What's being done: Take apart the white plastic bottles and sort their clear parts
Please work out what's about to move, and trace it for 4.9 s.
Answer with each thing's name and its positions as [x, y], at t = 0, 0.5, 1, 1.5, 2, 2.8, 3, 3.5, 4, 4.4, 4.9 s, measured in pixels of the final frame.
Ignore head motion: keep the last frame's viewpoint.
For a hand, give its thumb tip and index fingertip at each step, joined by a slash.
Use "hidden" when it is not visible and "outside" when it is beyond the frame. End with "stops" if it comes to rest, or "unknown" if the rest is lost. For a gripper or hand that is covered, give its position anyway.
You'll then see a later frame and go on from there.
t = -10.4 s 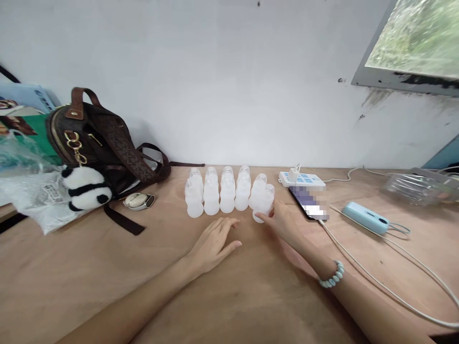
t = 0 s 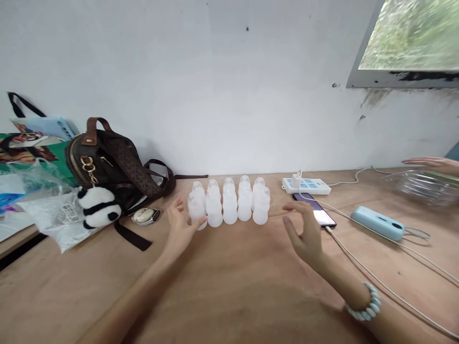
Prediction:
white plastic bottle: [197, 210] [193, 222] [245, 256] [243, 257] [235, 247] [236, 247] [236, 246] [241, 260] [235, 255] [236, 257] [239, 260]
clear dome cap: [195, 198] [190, 210] [268, 244] [268, 243] [281, 219] [274, 225] [289, 231] [291, 234] stops
translucent screw ring: hidden hidden hidden hidden [248, 234] [249, 238] [250, 237] [258, 252] [253, 247] [254, 249] [256, 253]
clear bottle nipple: hidden hidden hidden hidden [254, 227] [257, 232] [257, 232] [266, 250] [261, 245] [262, 246] [265, 250]
left hand: [205, 215]/[183, 198] [202, 230]/[193, 221] [242, 266]/[247, 251] [247, 269]/[244, 262] [241, 257]/[238, 252] [238, 256]/[235, 245] [238, 256]/[234, 244] [245, 269]/[241, 252] [241, 269]/[239, 256] stops
right hand: [290, 217]/[287, 209] [264, 229]/[259, 222] [257, 251]/[257, 236] [258, 238]/[267, 245] [278, 218]/[282, 212] [278, 221]/[271, 218] [280, 218]/[276, 218] [253, 249]/[259, 253] [255, 262]/[249, 238] [255, 258]/[251, 239] [257, 256]/[251, 241]

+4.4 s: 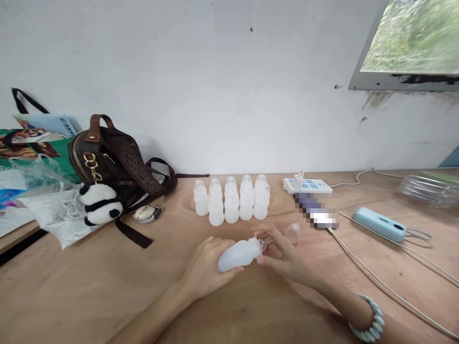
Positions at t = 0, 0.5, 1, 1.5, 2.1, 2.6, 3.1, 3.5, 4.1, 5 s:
white plastic bottle: [237, 255] [240, 258] [239, 260] [198, 220] [197, 212] stops
translucent screw ring: [255, 247] [258, 252] [257, 254] [266, 237] [260, 238] [259, 239] [248, 258] [245, 270] [254, 259] [263, 244]
clear bottle nipple: [264, 245] [267, 249] [265, 252] [274, 236] [266, 237] [265, 240] [255, 258] [255, 270] [250, 269] [232, 258]
left hand: [241, 270]/[238, 249] [242, 271]/[239, 252] [242, 274]/[240, 255] [198, 218]/[209, 221] [204, 218]/[200, 213] [201, 219]/[191, 207] [250, 255]/[254, 270] [254, 273]/[255, 275] [247, 264]/[241, 275] [223, 246]/[226, 250]
right hand: [257, 256]/[252, 237] [259, 254]/[252, 239] [257, 262]/[254, 251] [266, 244]/[265, 234] [266, 244]/[259, 234] [262, 246]/[262, 239] [258, 265]/[250, 264] [249, 285]/[248, 268] [259, 262]/[251, 249] [291, 225]/[289, 220]

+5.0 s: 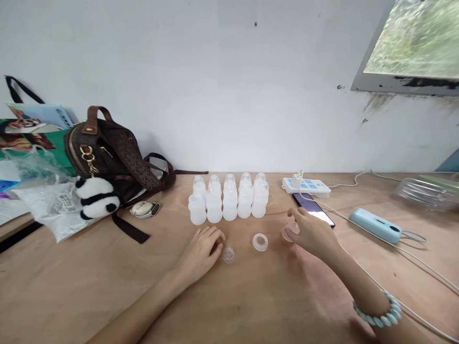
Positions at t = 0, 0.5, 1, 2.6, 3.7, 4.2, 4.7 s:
white plastic bottle: [199, 185] [199, 185] [183, 175] [223, 241] [237, 259] [237, 255] [207, 236]
clear dome cap: [290, 231] [281, 224] stops
clear dome cap: [199, 181] [199, 181] [185, 172] [299, 204] [282, 220] stops
translucent screw ring: hidden hidden hidden [234, 232] [251, 256] [250, 252] [264, 248]
clear bottle nipple: hidden hidden hidden [240, 225] [260, 252] [259, 250] [273, 248]
left hand: [220, 243]/[223, 247] [193, 187]/[185, 176] [188, 178]/[191, 163] [231, 251]/[226, 236] [237, 260]/[244, 240] [231, 255]/[241, 235] [221, 242]/[218, 224]
right hand: [289, 224]/[287, 219] [284, 215]/[283, 205] [284, 214]/[280, 213] [300, 199]/[302, 209] [252, 268]/[247, 255] [249, 265]/[248, 242] [274, 250]/[259, 248]

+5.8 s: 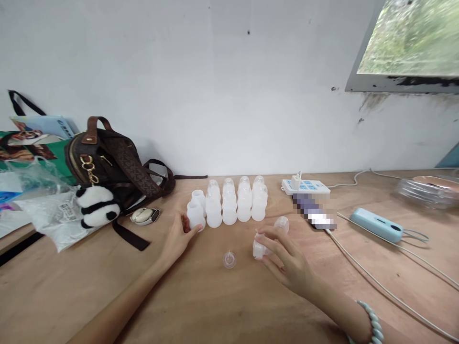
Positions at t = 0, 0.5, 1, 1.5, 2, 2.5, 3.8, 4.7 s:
white plastic bottle: [213, 208] [213, 208] [213, 208] [213, 208] [213, 208] [213, 208] [213, 208] [235, 234]
translucent screw ring: [259, 247] [253, 246] [253, 250] [249, 241] [246, 249] [259, 243] [275, 245] [276, 250]
clear bottle nipple: [266, 248] [262, 248] [261, 252] [257, 243] [257, 249] [245, 237] [216, 259] hidden
left hand: [202, 223]/[188, 223] [195, 223]/[195, 225] [254, 247]/[258, 260] [258, 241]/[263, 247] [254, 248]/[256, 255] [239, 237]/[239, 245] [218, 205]/[210, 190] [247, 239]/[261, 217]
right hand: [266, 250]/[255, 241] [259, 255]/[257, 242] [258, 261]/[255, 251] [261, 251]/[252, 240] [249, 260]/[246, 239] [262, 245]/[263, 231] [279, 240]/[280, 247] [258, 246]/[257, 233]

